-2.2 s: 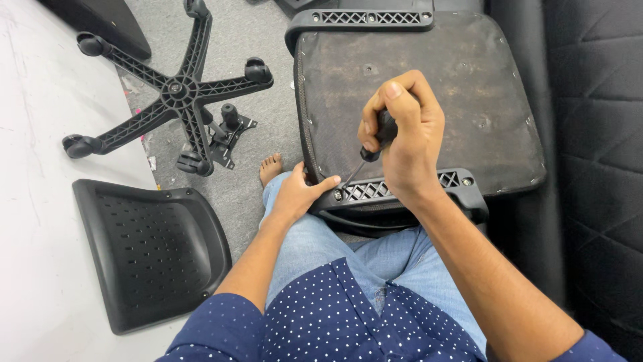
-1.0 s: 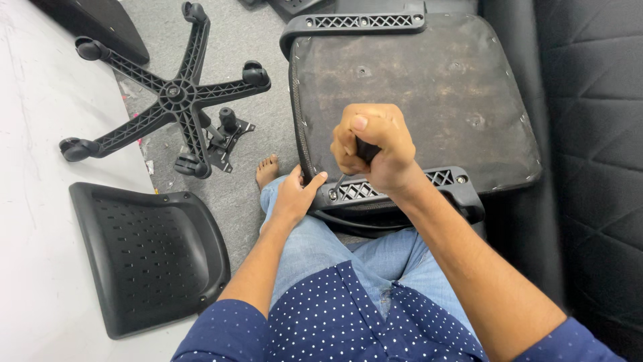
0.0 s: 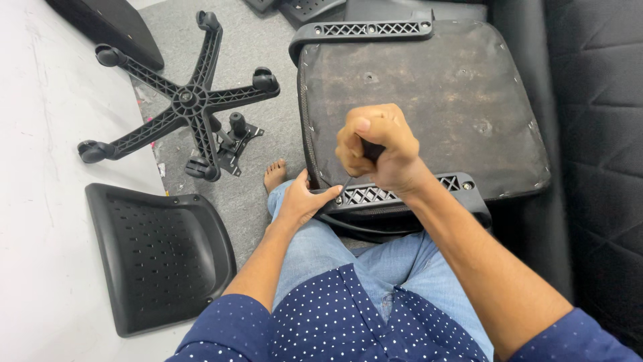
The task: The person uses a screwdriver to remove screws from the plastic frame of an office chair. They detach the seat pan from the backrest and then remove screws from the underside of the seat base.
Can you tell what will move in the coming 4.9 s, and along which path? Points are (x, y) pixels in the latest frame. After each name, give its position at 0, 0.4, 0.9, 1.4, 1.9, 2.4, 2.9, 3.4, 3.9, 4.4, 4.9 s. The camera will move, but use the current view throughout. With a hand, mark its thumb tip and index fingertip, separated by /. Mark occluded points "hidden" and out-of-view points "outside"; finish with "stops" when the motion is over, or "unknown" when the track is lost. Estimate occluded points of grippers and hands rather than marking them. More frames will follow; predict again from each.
black-handled screwdriver: (364, 159) (354, 157) (361, 157) (366, 160) (358, 153) (356, 162) (355, 150) (341, 165) (356, 154) (352, 174) (359, 156)
left hand: (340, 191)/(325, 172) (344, 191)/(319, 170) (339, 187)/(316, 169) (328, 181)/(313, 167) (328, 180)/(306, 167) (330, 182)/(309, 169) (337, 189)/(306, 168) (333, 185)/(328, 168) (332, 183)/(324, 169) (338, 185)/(331, 173) (340, 189)/(316, 165)
right hand: (357, 122)/(362, 150) (348, 108)/(349, 127) (367, 103)/(364, 125) (365, 129)/(367, 151) (365, 105)/(361, 116) (365, 106)/(355, 129) (365, 95)/(357, 98) (345, 135)/(333, 148) (379, 110)/(373, 102) (371, 147)/(347, 160) (389, 107)/(373, 107)

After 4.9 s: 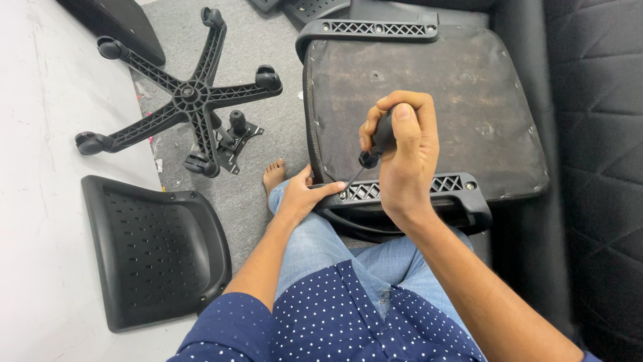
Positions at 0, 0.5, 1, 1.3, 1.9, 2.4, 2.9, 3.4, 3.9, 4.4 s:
black-handled screwdriver: (371, 156) (369, 158) (363, 173) (367, 167) (374, 168) (377, 162) (377, 162) (376, 161) (362, 171) (385, 163)
left hand: (342, 187)/(317, 163) (342, 188)/(319, 164) (338, 187)/(327, 168) (337, 186)/(324, 168) (339, 188)/(327, 170) (341, 192)/(319, 166) (340, 191)/(320, 165) (341, 190)/(323, 166) (330, 174)/(330, 171) (331, 176)/(330, 172)
right hand: (404, 108)/(387, 107) (396, 118)/(383, 114) (377, 150)/(358, 163) (383, 136)/(392, 138) (397, 125)/(373, 145) (407, 112)/(392, 119) (410, 110)/(398, 116) (411, 110)/(399, 115) (372, 137)/(363, 143) (416, 124)/(392, 143)

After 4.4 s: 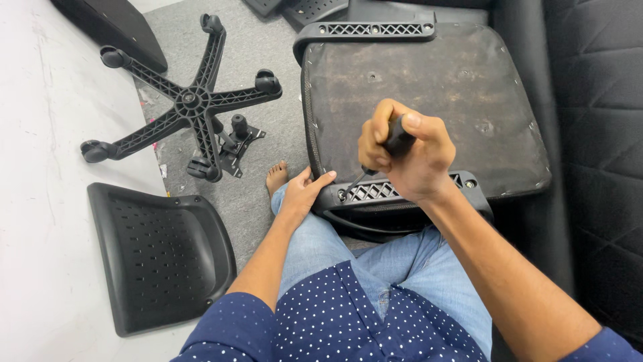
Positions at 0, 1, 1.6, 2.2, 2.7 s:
left hand: (332, 175)/(331, 171) (318, 176)/(354, 202) (320, 180)/(351, 203) (326, 179)/(361, 202) (371, 167)/(383, 141)
right hand: (410, 117)/(388, 137) (412, 122)/(384, 127) (427, 104)/(398, 130) (401, 121)/(384, 150) (407, 128)/(387, 125)

